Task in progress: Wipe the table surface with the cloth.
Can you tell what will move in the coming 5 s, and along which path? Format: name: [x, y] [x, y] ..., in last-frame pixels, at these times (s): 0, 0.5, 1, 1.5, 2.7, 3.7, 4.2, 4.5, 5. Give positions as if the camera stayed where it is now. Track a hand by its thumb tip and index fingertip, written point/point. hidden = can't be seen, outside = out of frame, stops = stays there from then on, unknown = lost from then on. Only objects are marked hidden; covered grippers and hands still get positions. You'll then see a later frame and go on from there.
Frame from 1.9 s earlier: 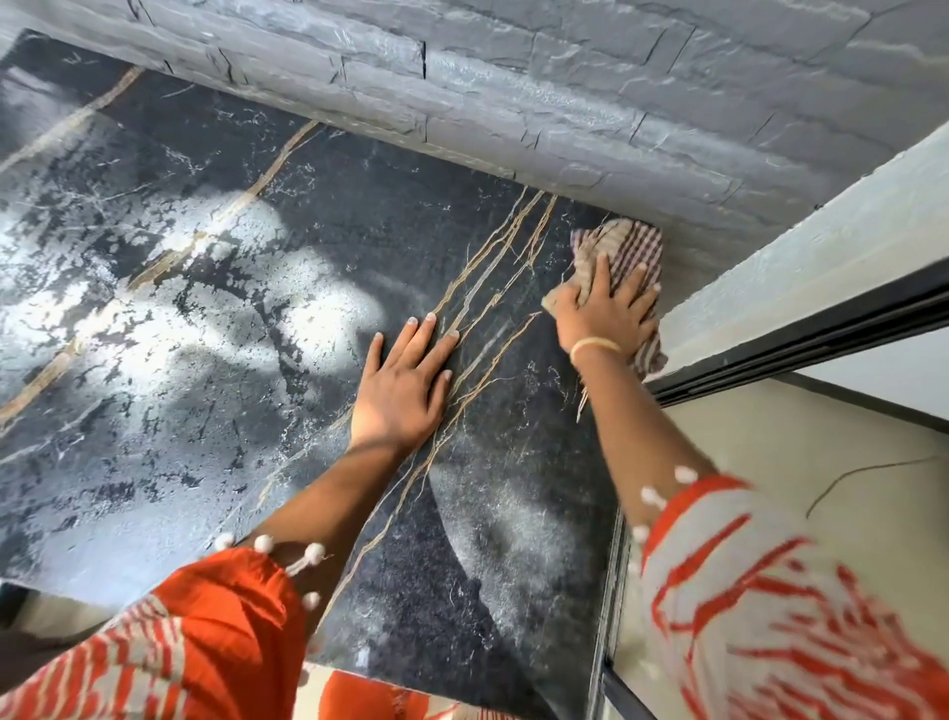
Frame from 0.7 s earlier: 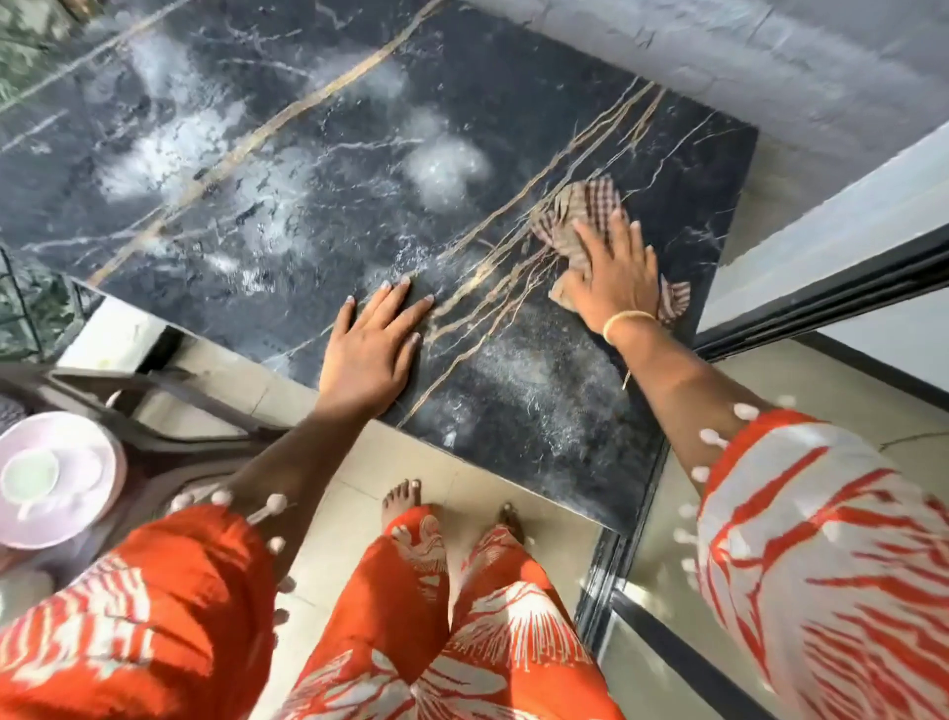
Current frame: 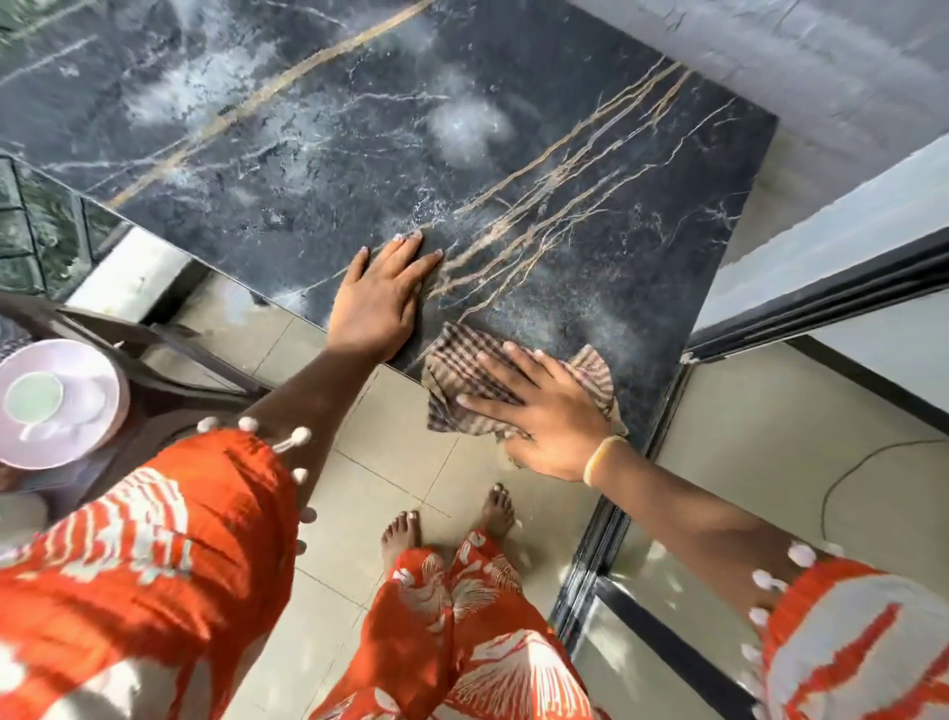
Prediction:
checkered cloth: [497, 379] [465, 359] [563, 409] [594, 392] [732, 108] [715, 93] [700, 121] [577, 83] [458, 54]
left hand: [416, 282]/[433, 248] [416, 284]/[433, 248] [439, 293]/[439, 255] [511, 323]/[506, 282] [618, 207]/[604, 168] [619, 204]/[605, 163] [560, 197]/[556, 170] [389, 156]/[359, 129] [383, 154]/[343, 125]
right hand: [509, 434]/[469, 393] [453, 415]/[429, 361] [549, 465]/[541, 405] [585, 450]/[589, 395] [713, 147]/[722, 112] [689, 108]/[698, 84] [661, 142]/[678, 118] [533, 108]/[552, 78] [467, 84]/[457, 52]

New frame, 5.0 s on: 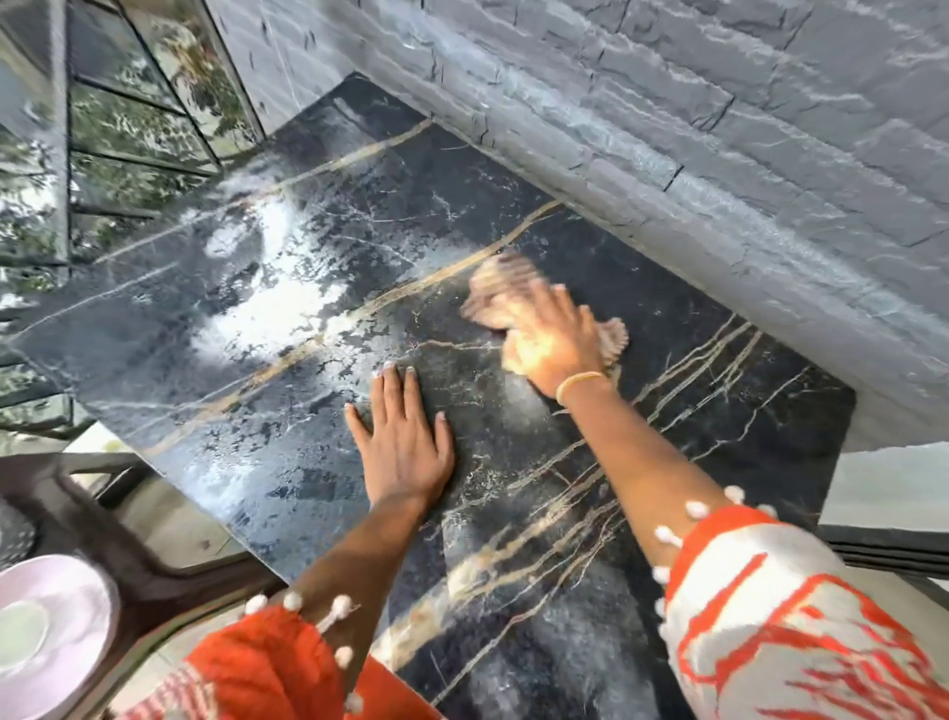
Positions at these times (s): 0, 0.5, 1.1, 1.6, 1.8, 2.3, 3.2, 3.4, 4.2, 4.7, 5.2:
checkered cloth: [526, 304] [536, 286] [654, 288] [736, 448] [560, 383] [585, 524] [372, 452] [231, 402] [548, 672] outside outside
left hand: [438, 412]/[402, 372] [440, 410]/[402, 369] [439, 415]/[401, 371] [441, 416]/[407, 375] [397, 458]/[378, 413] [326, 586]/[305, 523] [134, 523]/[122, 453] [117, 532]/[120, 462] [384, 714]/[404, 630] outside/[405, 693] outside
right hand: [532, 335]/[525, 300] [493, 313]/[507, 272] [632, 312]/[643, 283] [663, 430]/[697, 413] [493, 407]/[519, 370] [537, 556]/[565, 508] [289, 456]/[332, 412] [195, 451]/[205, 400] [517, 719]/[538, 658] outside outside

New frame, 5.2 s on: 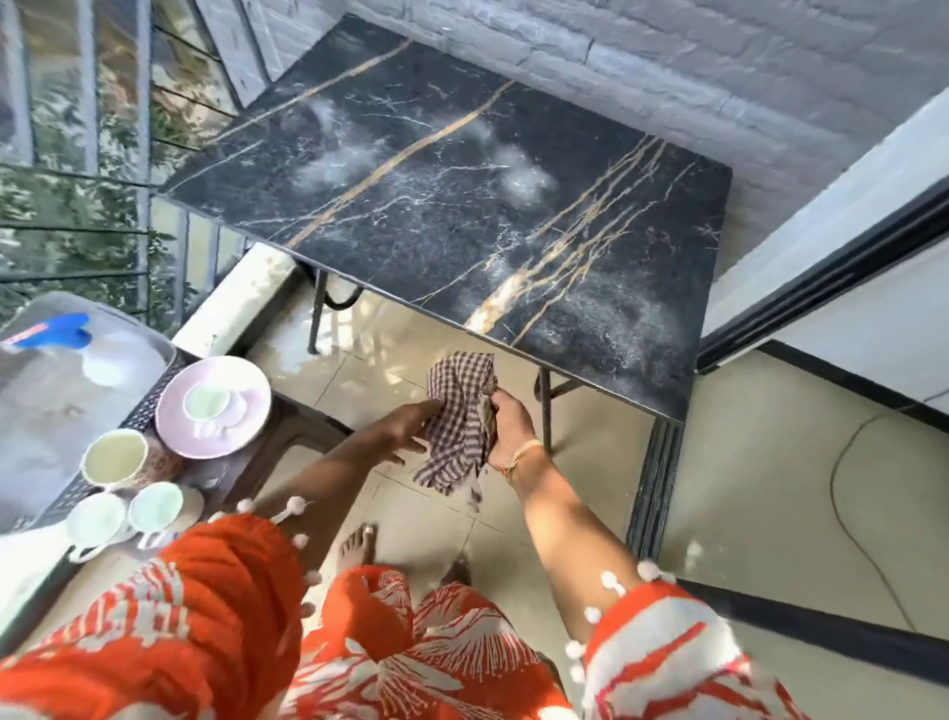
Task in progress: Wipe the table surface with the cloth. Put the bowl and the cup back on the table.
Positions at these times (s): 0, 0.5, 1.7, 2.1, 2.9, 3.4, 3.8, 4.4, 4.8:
checkered cloth: [457, 416] [315, 388] [46, 429] [59, 429] [50, 432] stops
pink bowl: [214, 407] [214, 407] [214, 407] [214, 407] [214, 407] [214, 407] [215, 409] [245, 402] [297, 341]
small white cup: [208, 404] [208, 404] [208, 404] [208, 404] [208, 404] [208, 404] [207, 404] [203, 376] [173, 319]
left hand: [437, 398]/[440, 421] [285, 397]/[289, 410] [15, 451]/outside [52, 480]/[51, 481] [164, 438]/[149, 427] [200, 439]/[178, 429] [196, 427]/[186, 418] [194, 400]/[193, 394] [164, 353]/[155, 342]
right hand: [482, 394]/[457, 394] [281, 351]/[301, 342] [11, 403]/outside [76, 427]/[60, 423] [205, 404]/[203, 396] [251, 414]/[276, 397] [260, 415]/[269, 408] [298, 405]/[292, 399] [352, 348]/[345, 335]

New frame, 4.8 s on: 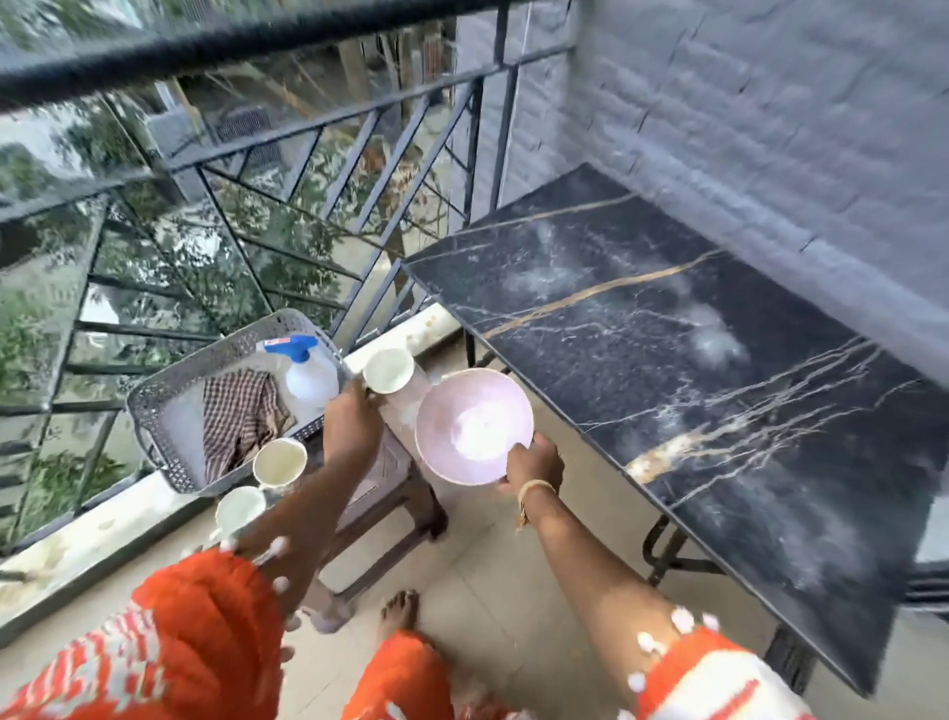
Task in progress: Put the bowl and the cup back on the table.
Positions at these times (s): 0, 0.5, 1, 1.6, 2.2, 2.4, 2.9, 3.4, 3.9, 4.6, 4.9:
pink bowl: [474, 426] [493, 279] [480, 259] stops
small white cup: [390, 373] [383, 299] [390, 276] [447, 302] [592, 282] [605, 249] [608, 192] [604, 168] [590, 165] stops
left hand: [373, 399]/[369, 386] [371, 325]/[368, 319] [375, 290]/[370, 276] [420, 319]/[425, 304] [563, 263]/[570, 257] [576, 233]/[582, 230] [566, 218]/[551, 197] [584, 235]/[554, 200] [582, 240]/[555, 200] [573, 272]/[568, 258] [553, 352]/[545, 331]
right hand: [519, 451]/[513, 435] [509, 319]/[512, 310] [499, 291]/[502, 290] [443, 329]/[463, 285] [571, 284]/[597, 264] [584, 251]/[609, 234] [590, 193]/[613, 186] [593, 172]/[611, 158] [588, 177]/[598, 141] [607, 277]/[606, 267] [592, 352]/[593, 328]

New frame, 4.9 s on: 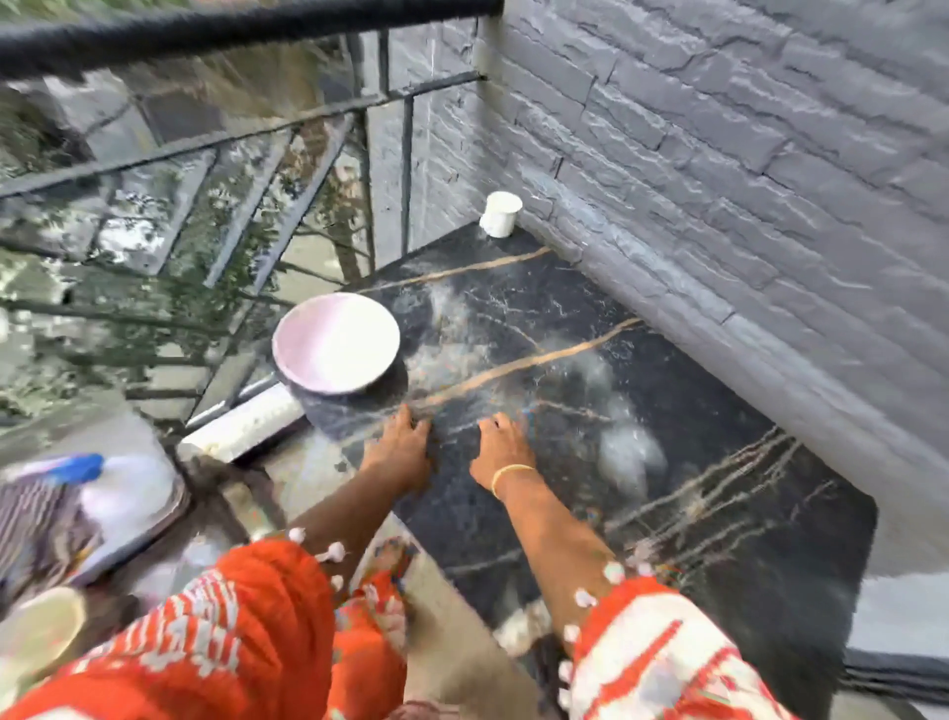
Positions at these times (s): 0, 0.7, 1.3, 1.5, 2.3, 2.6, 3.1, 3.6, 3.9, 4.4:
small white cup: hidden outside outside outside [142, 546] [328, 429] [459, 301] [479, 239] stops
large mug with red floral pattern: [45, 631] [45, 631] [45, 631] outside [234, 564] [441, 441] [543, 300] [548, 232] [542, 232] [543, 240]
left hand: [427, 462]/[424, 430] [72, 678]/[83, 644] outside outside [168, 561]/[137, 585] [355, 445]/[320, 449] [484, 324]/[455, 285] [496, 256]/[476, 231] [494, 248]/[476, 221] [475, 292]/[459, 263]
right hand: [476, 461]/[482, 426] [188, 621]/[183, 577] [77, 657]/[89, 629] [74, 658]/[101, 631] [247, 549]/[292, 554] [413, 439]/[448, 435] [517, 308]/[539, 318] [526, 245]/[564, 220] [524, 244]/[555, 225] [511, 300]/[555, 282]

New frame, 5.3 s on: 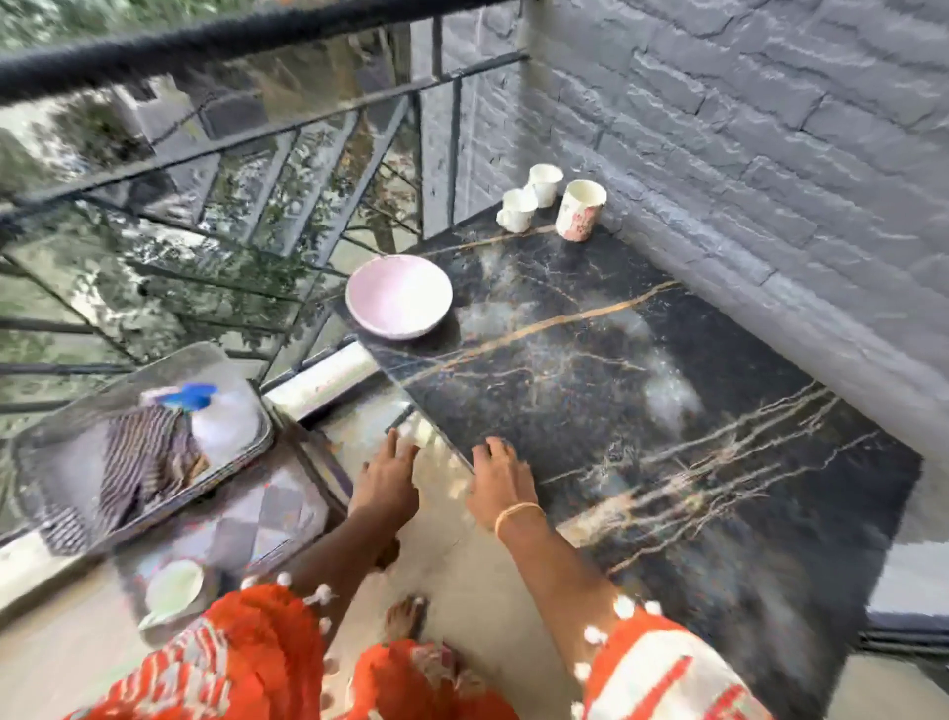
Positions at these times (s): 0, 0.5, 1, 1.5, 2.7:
small white cup: [176, 592] [176, 592] [178, 593] [340, 448] [548, 246]
left hand: [395, 490]/[406, 452] [198, 623]/[204, 584] [162, 628]/[166, 610] [297, 505]/[311, 499] [532, 321]/[505, 276]
right hand: [468, 482]/[469, 458] [270, 587]/[264, 565] [177, 630]/[183, 564] [321, 485]/[346, 427] [535, 259]/[552, 234]

